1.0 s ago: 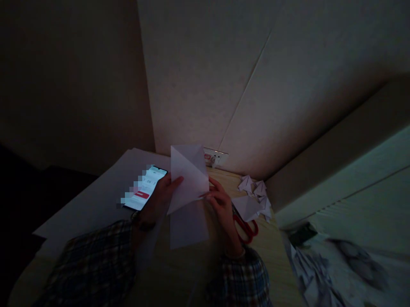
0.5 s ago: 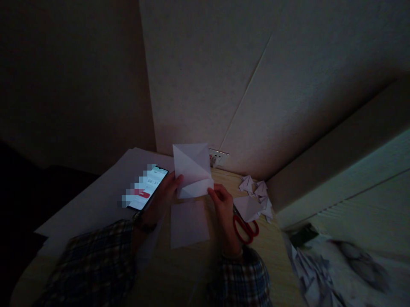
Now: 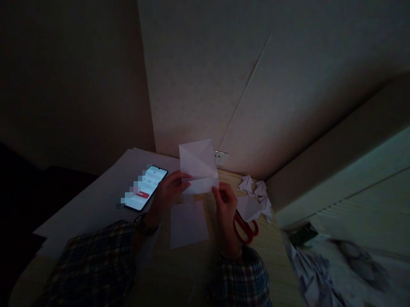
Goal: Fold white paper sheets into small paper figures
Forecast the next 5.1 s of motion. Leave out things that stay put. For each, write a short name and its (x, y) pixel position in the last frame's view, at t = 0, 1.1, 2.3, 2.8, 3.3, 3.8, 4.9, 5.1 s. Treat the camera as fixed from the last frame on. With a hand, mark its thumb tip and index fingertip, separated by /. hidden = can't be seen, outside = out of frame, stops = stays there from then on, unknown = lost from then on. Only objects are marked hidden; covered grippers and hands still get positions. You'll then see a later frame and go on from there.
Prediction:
white creased paper sheet: (199, 167) (200, 177) (198, 176) (193, 173) (194, 172) (195, 172) (206, 171) (206, 177)
left hand: (192, 182)/(189, 179) (194, 186)/(192, 184) (192, 184)/(192, 181) (187, 182)/(189, 178) (189, 182)/(190, 179) (189, 185)/(191, 181) (200, 190)/(193, 170) (199, 191)/(195, 172)
right hand: (213, 188)/(213, 190) (215, 186)/(215, 187) (215, 186)/(212, 191) (209, 187)/(207, 194) (199, 191)/(195, 203) (189, 193)/(182, 201) (199, 190)/(195, 203) (199, 190)/(200, 207)

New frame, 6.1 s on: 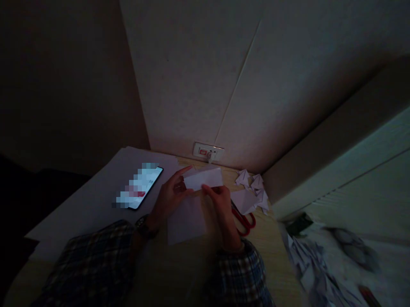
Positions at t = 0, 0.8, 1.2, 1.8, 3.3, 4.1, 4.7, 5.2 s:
white creased paper sheet: (203, 178) (201, 174) (200, 176) (201, 176) (192, 186) (198, 182) (200, 183) (197, 186)
left hand: (195, 189)/(191, 167) (195, 190)/(194, 171) (189, 182)/(190, 183) (191, 181)/(189, 173) (185, 181)/(190, 177) (195, 197)/(196, 175) (190, 185)/(196, 177) (188, 180)/(190, 176)

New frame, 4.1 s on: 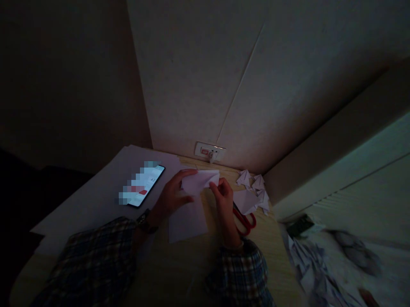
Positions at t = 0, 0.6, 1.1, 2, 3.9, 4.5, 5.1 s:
white creased paper sheet: (199, 182) (201, 182) (198, 185) (198, 187) (199, 196) (199, 194) (197, 188)
left hand: (196, 196)/(197, 174) (191, 184)/(197, 176) (189, 179)/(191, 175) (189, 180)/(191, 178) (197, 190)/(193, 195) (193, 187)/(191, 194) (192, 184)/(188, 190)
right hand: (210, 183)/(215, 190) (212, 183)/(220, 178) (210, 182)/(212, 189) (212, 182)/(213, 191) (206, 184)/(210, 193) unknown

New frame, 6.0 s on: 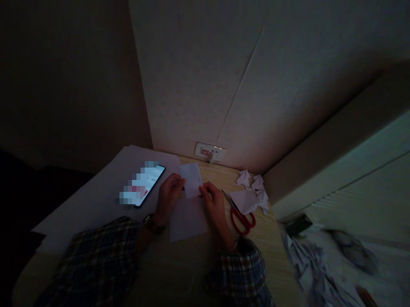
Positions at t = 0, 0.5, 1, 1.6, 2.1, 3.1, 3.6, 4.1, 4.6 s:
white creased paper sheet: (191, 181) (197, 186) (196, 189) (196, 188) (194, 188) (192, 186) (198, 182) (199, 180) (194, 179)
left hand: (188, 180)/(181, 185) (190, 181)/(191, 181) (191, 185)/(194, 190) (191, 184)/(193, 186) (186, 183)/(188, 185) (191, 179)/(194, 180) (199, 194)/(194, 174) (195, 195)/(196, 174) (189, 177)/(190, 179)
right hand: (202, 186)/(201, 195) (209, 189)/(201, 189) (201, 191)/(197, 193) (203, 189)/(200, 192) (204, 189)/(201, 194) (198, 190)/(199, 193) (203, 188)/(205, 193) (205, 187)/(207, 192) (203, 187)/(207, 180)

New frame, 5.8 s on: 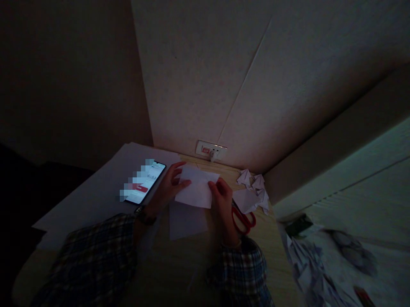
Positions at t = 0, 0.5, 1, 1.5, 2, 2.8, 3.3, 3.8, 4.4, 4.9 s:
white creased paper sheet: (196, 187) (205, 183) (201, 174) (200, 172) (199, 174) (197, 183) (192, 178) (192, 185) (192, 184) (191, 187)
left hand: (192, 180)/(185, 164) (192, 180)/(184, 172) (188, 177)/(189, 172) (187, 176)/(190, 168) (185, 176)/(189, 173) (191, 177)/(187, 180) (185, 172)/(183, 176) (186, 172)/(183, 175) (192, 177)/(186, 171) (191, 176)/(189, 177)
right hand: (209, 183)/(207, 185) (219, 180)/(227, 180) (209, 184)/(213, 173) (208, 184)/(211, 174) (210, 183)/(209, 176) (219, 181)/(218, 181) (206, 190)/(202, 186) (201, 189)/(198, 191) (206, 183)/(210, 184) (209, 183)/(212, 182)

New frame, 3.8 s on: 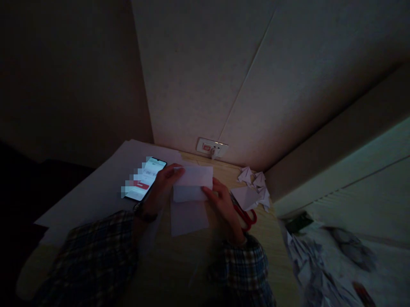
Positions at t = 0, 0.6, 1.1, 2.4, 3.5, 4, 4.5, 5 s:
white creased paper sheet: (193, 182) (193, 181) (192, 184) (192, 185) (196, 184) (201, 179) stops
left hand: (186, 169)/(184, 172) (193, 174)/(186, 169) (192, 173)/(190, 174) (196, 180)/(192, 174) (195, 180)/(189, 162) (191, 173)/(184, 170) (192, 173)/(186, 172) (189, 172)/(186, 176)
right hand: (202, 187)/(199, 188) (207, 180)/(211, 181) (210, 181)/(213, 180) (206, 183)/(203, 188) (210, 184)/(208, 182) (214, 183)/(211, 180) (215, 184)/(214, 180) (214, 185)/(208, 181)

